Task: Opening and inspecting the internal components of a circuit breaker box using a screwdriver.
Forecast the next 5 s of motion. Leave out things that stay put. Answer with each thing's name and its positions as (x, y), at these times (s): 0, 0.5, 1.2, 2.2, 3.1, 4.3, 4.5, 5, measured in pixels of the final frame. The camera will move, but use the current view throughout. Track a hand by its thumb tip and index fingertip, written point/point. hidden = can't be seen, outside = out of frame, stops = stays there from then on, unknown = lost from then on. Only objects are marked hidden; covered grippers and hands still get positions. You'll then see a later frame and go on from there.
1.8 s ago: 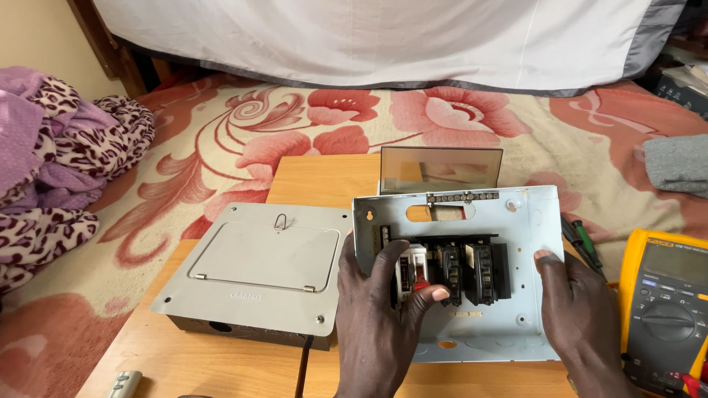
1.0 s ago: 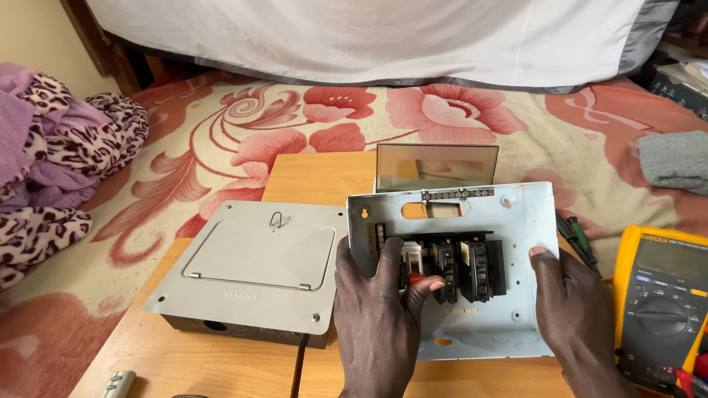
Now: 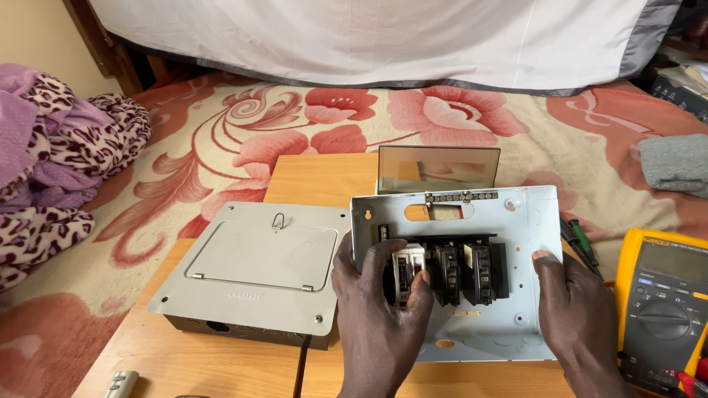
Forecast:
left hand: (423, 279)/(405, 245) (425, 280)/(404, 243) (432, 287)/(401, 246) (427, 286)/(400, 246) (431, 276)/(343, 225) (383, 273)/(356, 236) (380, 271)/(355, 236) (370, 299)/(357, 237)
right hand: (546, 253)/(539, 283) (548, 254)/(537, 276) (539, 284)/(506, 235) (529, 276)/(498, 235) (539, 257)/(544, 241) (538, 255)/(538, 255) (538, 254)/(539, 249) (537, 255)/(541, 237)

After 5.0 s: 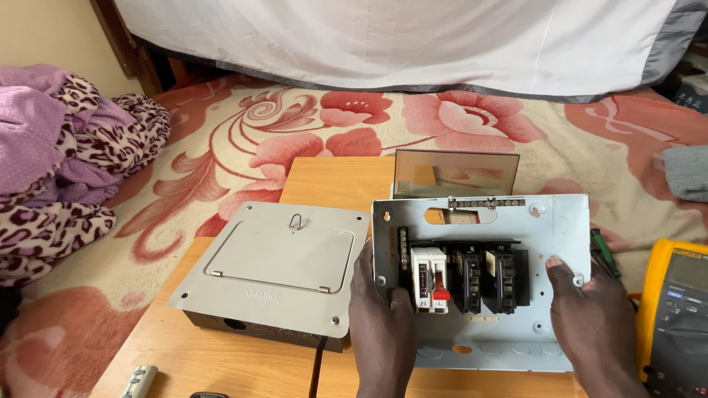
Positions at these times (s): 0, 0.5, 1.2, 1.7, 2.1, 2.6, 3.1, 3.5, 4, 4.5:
left hand: (387, 301)/(375, 239) (401, 263)/(371, 240) (390, 299)/(377, 242) (389, 292)/(384, 261) (382, 311)/(372, 245) (380, 317)/(373, 247) (379, 313)/(373, 247) (401, 288)/(374, 247) (377, 311)/(374, 252) (399, 301)/(376, 257)
right hand: (558, 263)/(563, 244) (558, 261)/(562, 249) (557, 260)/(557, 257) (558, 258)/(555, 259) (558, 261)/(557, 258) (558, 260)/(555, 256) (558, 260)/(553, 259) (557, 261)/(555, 264) (557, 261)/(554, 265) (555, 261)/(552, 284)

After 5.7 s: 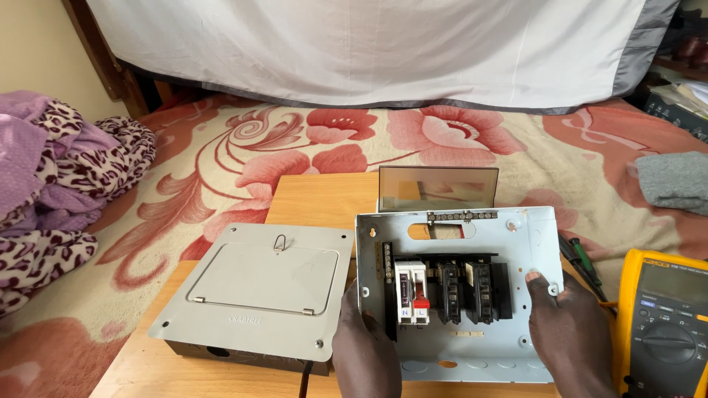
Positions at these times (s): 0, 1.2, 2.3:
open light-blue metal circuit breaker box: (458, 292) (460, 305) (459, 312)
left hand: (359, 317)/(360, 280) (364, 327)/(360, 303) (361, 341)/(357, 309)
right hand: (536, 274)/(537, 304) (537, 296)/(540, 301) (537, 306)/(537, 311)

